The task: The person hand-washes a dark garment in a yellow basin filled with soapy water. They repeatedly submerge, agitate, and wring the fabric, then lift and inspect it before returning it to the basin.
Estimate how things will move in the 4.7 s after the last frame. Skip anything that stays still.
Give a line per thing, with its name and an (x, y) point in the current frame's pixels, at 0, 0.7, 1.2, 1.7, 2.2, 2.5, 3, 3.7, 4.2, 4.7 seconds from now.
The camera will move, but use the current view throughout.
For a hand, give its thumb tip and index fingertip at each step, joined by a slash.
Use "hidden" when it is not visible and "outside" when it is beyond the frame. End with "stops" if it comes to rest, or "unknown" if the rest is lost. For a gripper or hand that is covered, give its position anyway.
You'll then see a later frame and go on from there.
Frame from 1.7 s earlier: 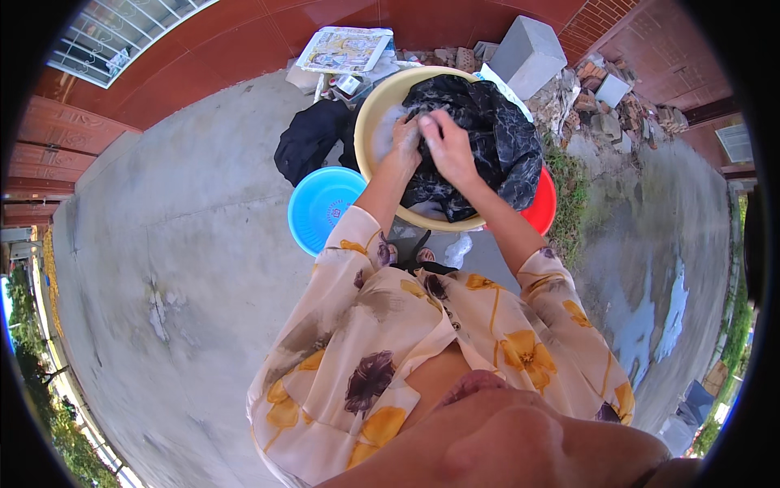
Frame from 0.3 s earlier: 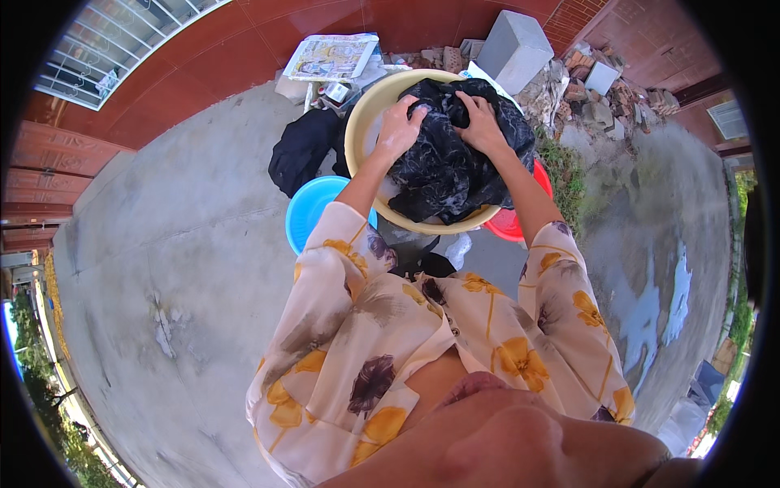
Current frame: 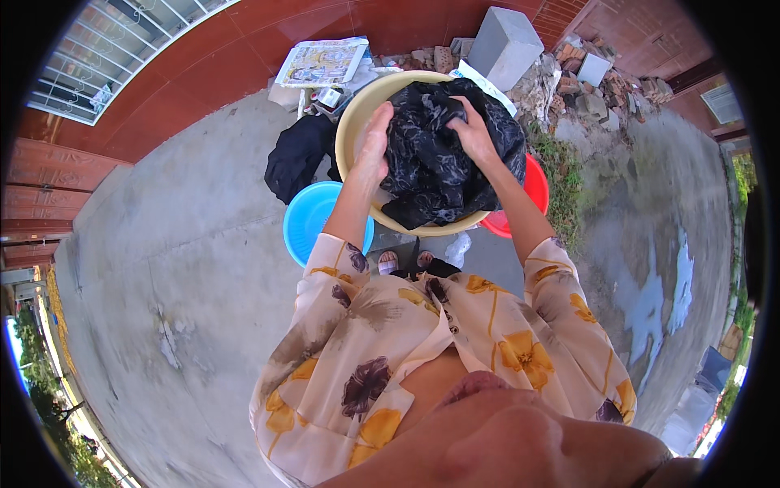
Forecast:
wet black garment: (446, 151) (455, 149) (445, 154) (437, 175) (442, 168) (444, 158) (442, 173) (443, 175) (442, 170) (445, 179)
left hand: (394, 113)/(396, 106) (414, 116)/(426, 123) (404, 137)/(397, 137) (424, 150)/(413, 152) (425, 152)/(412, 138) (434, 124)/(421, 106) (410, 99)/(424, 103) (417, 105)/(422, 114) (431, 122)/(429, 130) (407, 144)/(401, 135)
right hand: (441, 125)/(441, 104) (429, 112)/(433, 120) (466, 106)/(480, 82) (438, 157)/(435, 146) (449, 106)/(453, 96) (463, 79)/(458, 74) (423, 110)/(436, 114) (424, 113)/(431, 117) (464, 104)/(471, 108) (431, 140)/(439, 128)

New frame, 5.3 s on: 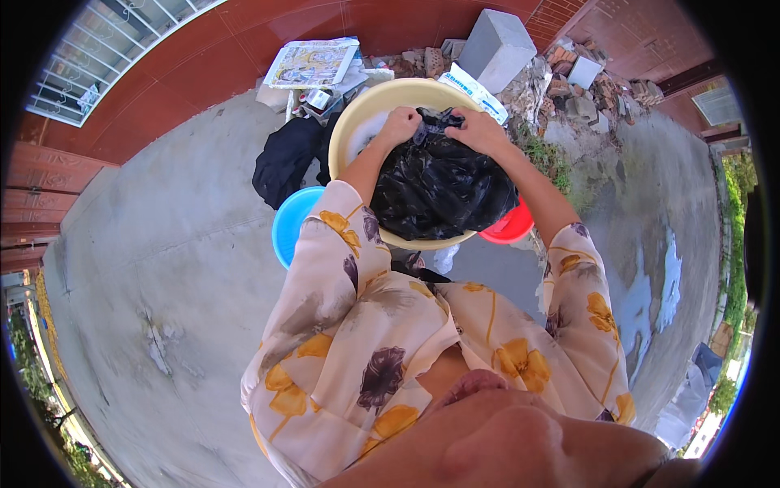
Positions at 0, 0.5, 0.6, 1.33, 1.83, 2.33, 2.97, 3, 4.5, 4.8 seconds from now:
wet black garment: (441, 178) (438, 174) (442, 172) (446, 154) (440, 175) (440, 179) (440, 178) (443, 178) (441, 162) (435, 175)
left hand: (425, 122)/(418, 126) (413, 127)/(392, 111) (424, 131)/(405, 111) (407, 81)/(411, 81) (401, 114)/(414, 117) (409, 120)/(419, 121) (418, 116)/(430, 119) (420, 117)/(431, 121) (414, 132)/(408, 99) (388, 105)/(395, 109)
right hand: (448, 131)/(453, 115) (441, 102)/(438, 106) (457, 89)/(449, 96) (481, 112)/(487, 79) (401, 113)/(409, 124) (412, 114)/(413, 130) (427, 109)/(425, 125) (430, 105)/(429, 123) (457, 128)/(469, 87) (414, 131)/(422, 131)

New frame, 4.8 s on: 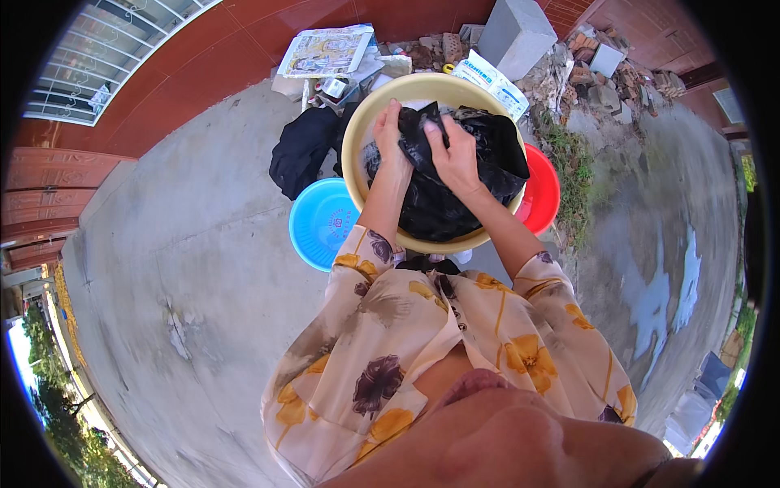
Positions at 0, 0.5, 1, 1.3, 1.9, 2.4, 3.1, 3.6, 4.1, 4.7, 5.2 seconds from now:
left hand: (395, 100)/(402, 104) (417, 100)/(429, 101) (416, 93)/(427, 99) (442, 95)/(438, 92) (422, 98)/(437, 102) (425, 103)/(439, 114) (415, 111)/(398, 93) (451, 104)/(461, 123) (450, 117)/(462, 137) (370, 116)/(366, 129) (418, 105)/(434, 120)
right hand: (421, 130)/(430, 129) (425, 96)/(430, 107) (448, 83)/(448, 101) (451, 77)/(443, 93) (426, 101)/(432, 112) (432, 99)/(436, 108) (486, 126)/(490, 127) (452, 130)/(456, 132) (452, 123)/(451, 133) (474, 124)/(475, 120) (431, 119)/(434, 128)

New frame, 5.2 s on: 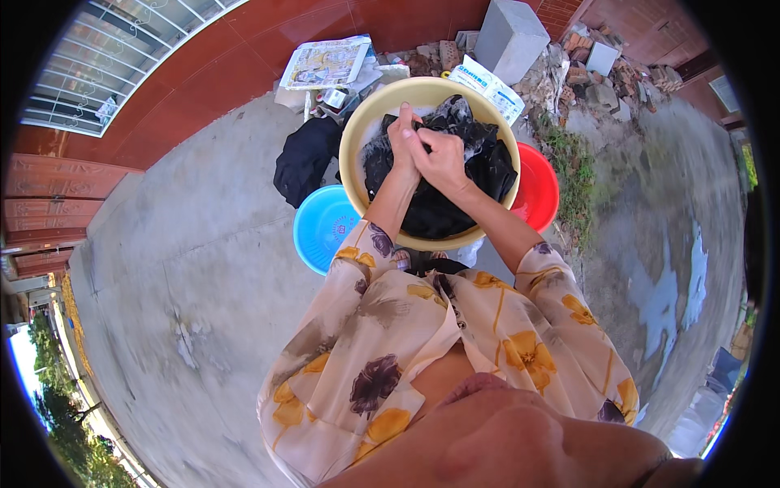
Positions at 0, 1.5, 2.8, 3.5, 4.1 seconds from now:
wet black garment: (439, 171) (443, 163) (437, 177) (444, 196) (437, 176)
left hand: (409, 106)/(426, 120) (430, 106)/(421, 80) (436, 183)/(421, 138) (430, 147)/(423, 133) (438, 143)/(422, 123)
right hand: (421, 119)/(426, 128) (448, 91)/(448, 87) (451, 150)/(460, 110) (459, 149)/(463, 152) (441, 179)/(433, 159)

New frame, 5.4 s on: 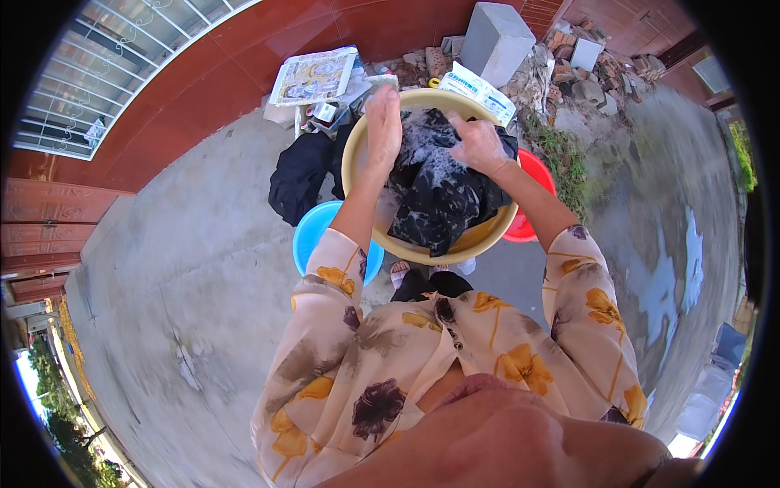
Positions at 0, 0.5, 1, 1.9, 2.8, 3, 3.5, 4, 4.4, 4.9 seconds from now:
wet black garment: (444, 181) (446, 184) (448, 210) (438, 187) (446, 189) (445, 178) (448, 180) (444, 193) (440, 181) (441, 185)
left hand: (403, 98)/(392, 87) (422, 183)/(409, 151) (416, 167)/(409, 161) (422, 172)/(410, 145) (429, 159)/(415, 134) (419, 128)/(401, 112) (431, 193)/(422, 160) (445, 185)/(437, 164) (434, 165)/(431, 147) (434, 157)/(413, 131)
right hand: (451, 147)/(448, 121) (448, 161)/(460, 121) (439, 162)/(447, 150) (445, 166)/(450, 139) (441, 138)/(442, 128) (448, 138)/(448, 118) (458, 153)/(461, 128) (426, 151)/(441, 150) (439, 131)/(444, 119) (448, 182)/(439, 160)

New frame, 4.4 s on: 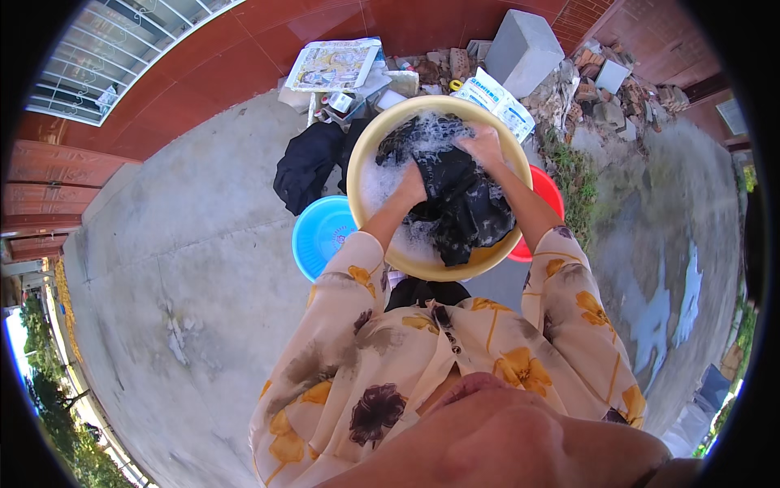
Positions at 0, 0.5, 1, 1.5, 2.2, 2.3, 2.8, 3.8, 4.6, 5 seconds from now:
wet black garment: (448, 190) (449, 199) (457, 200) (462, 202) (485, 171) (479, 174) (461, 187) (474, 177) (469, 203) (487, 178)
left hand: (445, 174)/(443, 155) (446, 168)/(427, 138) (444, 183)/(432, 156) (436, 151)/(431, 153) (469, 215)/(460, 184) (459, 211)/(454, 190) (453, 111)/(461, 111) (430, 183)/(424, 168) (452, 126)/(460, 132) (442, 189)/(440, 186)
right hand: (454, 139)/(461, 126) (457, 197)/(450, 173) (456, 172)/(470, 146) (463, 142)/(471, 141) (543, 99)/(530, 95) (520, 100)/(506, 93) (493, 198)/(511, 151) (529, 186)/(519, 171) (500, 219)/(526, 171) (571, 139)/(560, 132)

